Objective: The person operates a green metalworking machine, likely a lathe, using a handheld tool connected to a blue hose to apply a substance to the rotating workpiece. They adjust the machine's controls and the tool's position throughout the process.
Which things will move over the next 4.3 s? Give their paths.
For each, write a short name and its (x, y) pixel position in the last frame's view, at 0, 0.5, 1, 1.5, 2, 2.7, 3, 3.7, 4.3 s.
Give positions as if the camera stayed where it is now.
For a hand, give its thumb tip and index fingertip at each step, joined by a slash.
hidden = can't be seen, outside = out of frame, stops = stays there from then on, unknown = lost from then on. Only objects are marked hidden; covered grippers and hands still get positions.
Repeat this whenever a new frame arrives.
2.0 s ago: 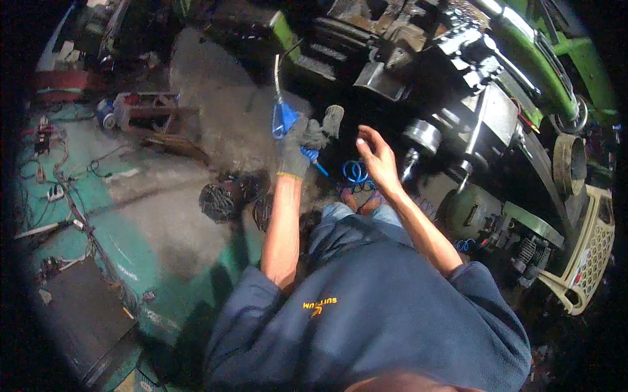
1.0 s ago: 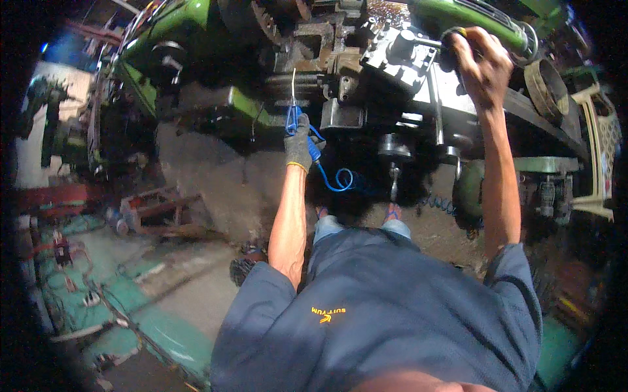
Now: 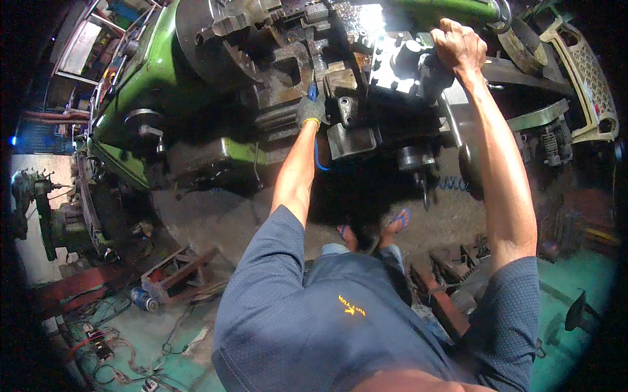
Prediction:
blue air blow gun with coiled hose: (313, 91) (308, 90) (306, 85) (305, 85) (300, 83) (301, 70) (300, 76) (300, 69) (285, 73)
left hand: (325, 93)/(314, 103) (321, 93)/(309, 101) (319, 84)/(309, 90) (317, 85)/(306, 91) (313, 85)/(300, 91) (315, 73)/(297, 79) (312, 79)/(293, 82) (319, 76)/(296, 76) (294, 76)/(281, 80)

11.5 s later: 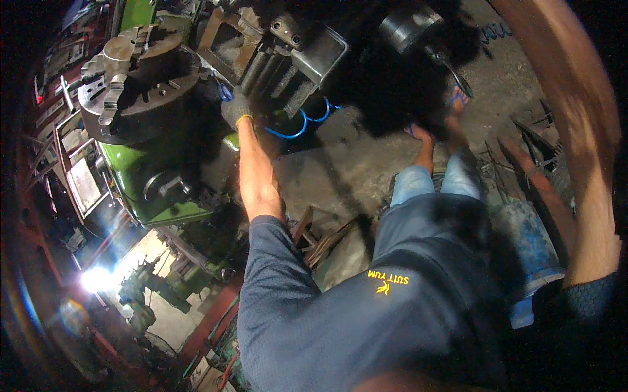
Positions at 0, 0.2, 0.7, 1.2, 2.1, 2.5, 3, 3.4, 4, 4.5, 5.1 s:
blue air blow gun with coiled hose: (226, 92) (232, 98) (248, 105) (258, 91) (271, 77) (264, 64) (231, 52) (253, 52) (228, 39) (225, 57) (230, 43)
left hand: (241, 86)/(236, 101) (246, 93)/(242, 109) (262, 98)/(257, 111) (271, 86)/(264, 101) (283, 70)/(282, 84) (276, 60)/(274, 72) (240, 46)/(229, 57) (264, 46)/(263, 59) (236, 31)/(236, 44) (232, 49)/(231, 56) (238, 38)/(232, 47)

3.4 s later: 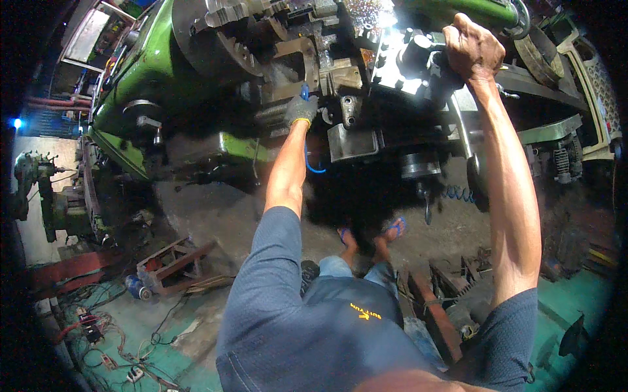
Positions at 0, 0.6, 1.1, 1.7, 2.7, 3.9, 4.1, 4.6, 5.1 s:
blue air blow gun with coiled hose: (304, 93) (298, 66) (280, 74) (292, 68) (268, 85) (280, 77) (286, 76) (276, 78) (280, 79)
left hand: (316, 97)/(303, 103) (310, 68)/(298, 74) (291, 75)/(283, 78) (302, 72)/(289, 72) (279, 88)/(265, 96) (294, 80)/(278, 86) stops
right hand: (451, 25)/(457, 28) (454, 29)/(461, 32) (450, 27)/(456, 30) (460, 31)/(467, 40) (453, 24)/(458, 37) stops

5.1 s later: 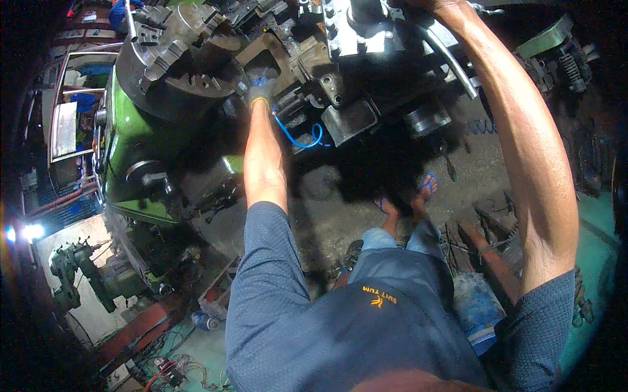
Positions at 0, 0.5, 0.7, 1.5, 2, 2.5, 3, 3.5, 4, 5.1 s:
blue air blow gun with coiled hose: (260, 81) (259, 92) (263, 87) (261, 94) (248, 102) (252, 94) (248, 97) (257, 94) (279, 98) (274, 101)
left hand: (275, 78)/(262, 86) (274, 87)/(263, 96) (275, 88)/(265, 95) (273, 95)/(263, 99) (267, 96)/(255, 106) (266, 94)/(255, 102) (262, 89)/(255, 100) (268, 95)/(260, 101) (288, 101)/(281, 109) (281, 102)/(278, 110)

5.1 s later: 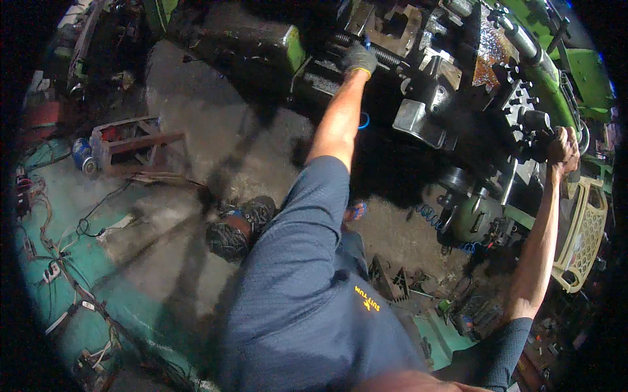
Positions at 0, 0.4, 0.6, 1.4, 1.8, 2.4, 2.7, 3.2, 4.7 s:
blue air blow gun with coiled hose: (366, 45) (342, 49) (353, 33) (361, 26) (370, 15) (352, 44) (343, 43) (352, 28) (388, 65)
left hand: (372, 52)/(357, 52) (348, 58)/(339, 58) (359, 40)/(349, 39) (365, 30)/(357, 33) (364, 30)/(354, 32) (355, 47)/(335, 40) (348, 49)/(326, 44) (353, 33)/(336, 34) (394, 82)/(376, 74)
right hand: (560, 127)/(559, 123) (562, 127)/(562, 120) (566, 126)/(566, 121) (567, 133)/(568, 133) (565, 142)/(566, 138) (559, 139)/(558, 140) (560, 131)/(559, 133) (559, 132)/(559, 132) (554, 118)/(553, 122)

